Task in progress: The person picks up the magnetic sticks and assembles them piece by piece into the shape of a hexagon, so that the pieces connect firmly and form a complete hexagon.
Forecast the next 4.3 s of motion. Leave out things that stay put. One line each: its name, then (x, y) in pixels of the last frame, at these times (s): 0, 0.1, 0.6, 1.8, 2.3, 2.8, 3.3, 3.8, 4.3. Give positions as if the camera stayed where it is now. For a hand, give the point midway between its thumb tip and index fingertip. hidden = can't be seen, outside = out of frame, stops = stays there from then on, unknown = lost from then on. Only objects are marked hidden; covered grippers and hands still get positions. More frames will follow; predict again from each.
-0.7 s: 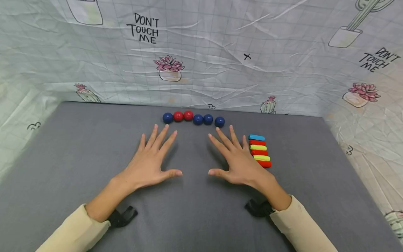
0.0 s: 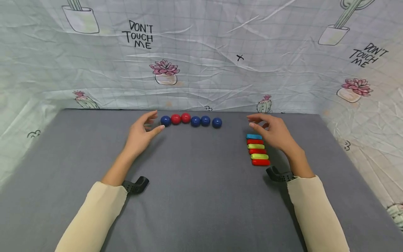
dark blue magnetic ball: (166, 121) (166, 121) (166, 121) (164, 117) (179, 123) (183, 153) (186, 164) (187, 168) (185, 171)
light blue magnetic stick: (254, 137) (254, 137) (254, 137) (251, 131) (235, 129) (217, 147) (203, 164) (201, 168) (199, 167)
left hand: (158, 118) (157, 117) (160, 119) (164, 117) (179, 123) (183, 152) (185, 164) (186, 167) (189, 169)
right hand: (247, 124) (250, 124) (253, 131) (252, 129) (237, 128) (218, 146) (204, 163) (202, 166) (203, 163)

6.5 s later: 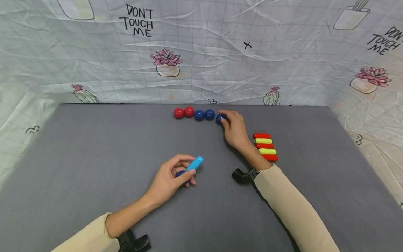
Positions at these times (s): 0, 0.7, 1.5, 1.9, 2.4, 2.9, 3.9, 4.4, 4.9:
dark blue magnetic ball: (181, 174) (180, 175) (180, 176) (179, 176) (179, 176) (179, 177) (179, 195) (177, 198) (177, 200)
light blue magnetic stick: (195, 165) (194, 165) (194, 166) (193, 165) (193, 166) (193, 167) (188, 180) (185, 182) (184, 184)
dark blue magnetic ball: (221, 120) (225, 118) (213, 133) (208, 144) (205, 152) (203, 155) (197, 162) (192, 163) (191, 164)
right hand: (219, 115) (222, 114) (211, 132) (205, 142) (201, 150) (200, 153) (197, 162) (197, 160) (204, 151)

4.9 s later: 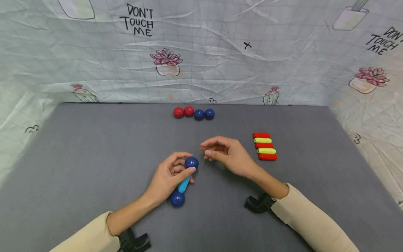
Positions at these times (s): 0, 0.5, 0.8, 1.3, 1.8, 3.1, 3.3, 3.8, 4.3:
red magnetic stick: (261, 136) (261, 136) (261, 136) (260, 135) (260, 134) (225, 148) (221, 152) (213, 161) (210, 165)
right hand: (204, 150) (240, 129) (255, 128) (261, 133) (261, 132) (225, 146) (221, 150) (213, 160) (210, 163)

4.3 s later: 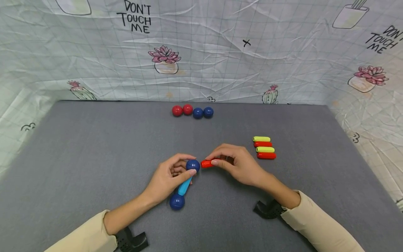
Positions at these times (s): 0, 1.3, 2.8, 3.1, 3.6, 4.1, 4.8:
light blue magnetic stick: (184, 186) (184, 188) (175, 186) stops
dark blue magnetic ball: (193, 167) (186, 168) (171, 166) stops
red magnetic stick: (208, 164) (201, 158) (185, 154) stops
left hand: (193, 167) (188, 167) (184, 156) stops
right hand: (209, 162) (204, 155) (207, 106) (206, 110) (205, 113) (207, 109) (200, 117)

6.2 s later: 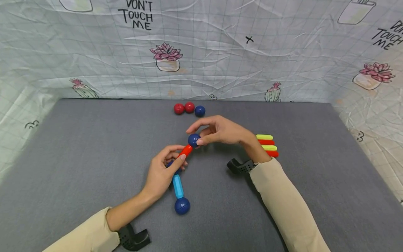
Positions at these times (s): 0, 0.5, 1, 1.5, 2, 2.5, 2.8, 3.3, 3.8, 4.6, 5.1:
dark blue magnetic ball: (182, 206) (185, 210) (185, 215) stops
light blue magnetic stick: (178, 186) (178, 192) (177, 197) stops
dark blue magnetic ball: (173, 167) (173, 176) (172, 180) stops
red magnetic stick: (185, 153) (179, 160) (176, 165) stops
dark blue magnetic ball: (195, 141) (185, 143) (181, 146) stops
yellow magnetic stick: (264, 137) (264, 137) (264, 137) (264, 137) (264, 137) (264, 137) (264, 137) (262, 137) (260, 131) (223, 136) (204, 139)
left hand: (184, 153) (177, 146) stops
right hand: (192, 138) (184, 141) (178, 143) (201, 132) (251, 125) (265, 130) (264, 133) (263, 134) (261, 129) (225, 135) (208, 137)

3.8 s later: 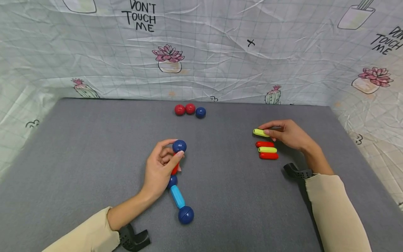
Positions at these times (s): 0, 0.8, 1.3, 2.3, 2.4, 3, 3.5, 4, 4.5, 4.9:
dark blue magnetic ball: (186, 215) (185, 216) (186, 216) (185, 217) (185, 217) (193, 214) (199, 207) (200, 203) stops
dark blue magnetic ball: (172, 181) (172, 181) (172, 181) (171, 182) (171, 182) (170, 185) (169, 188) stops
red magnetic stick: (175, 167) (175, 168) (175, 168) (175, 168) (175, 168) (173, 170) (168, 172) stops
dark blue magnetic ball: (179, 147) (180, 147) (180, 148) (180, 148) (180, 148) (174, 150) (163, 152) (161, 152) stops
yellow magnetic stick: (261, 133) (225, 137) (207, 141) (192, 143) (191, 143) (184, 140) (172, 140) (171, 140) stops
left hand: (178, 147) (179, 148) (180, 149) (180, 149) (180, 149) (173, 148) (168, 147) (165, 146) (172, 146) (172, 147)
right hand: (261, 131) (226, 136) (209, 139) (196, 141) (196, 141) (192, 138) (179, 136) (177, 137) (178, 137) (188, 123)

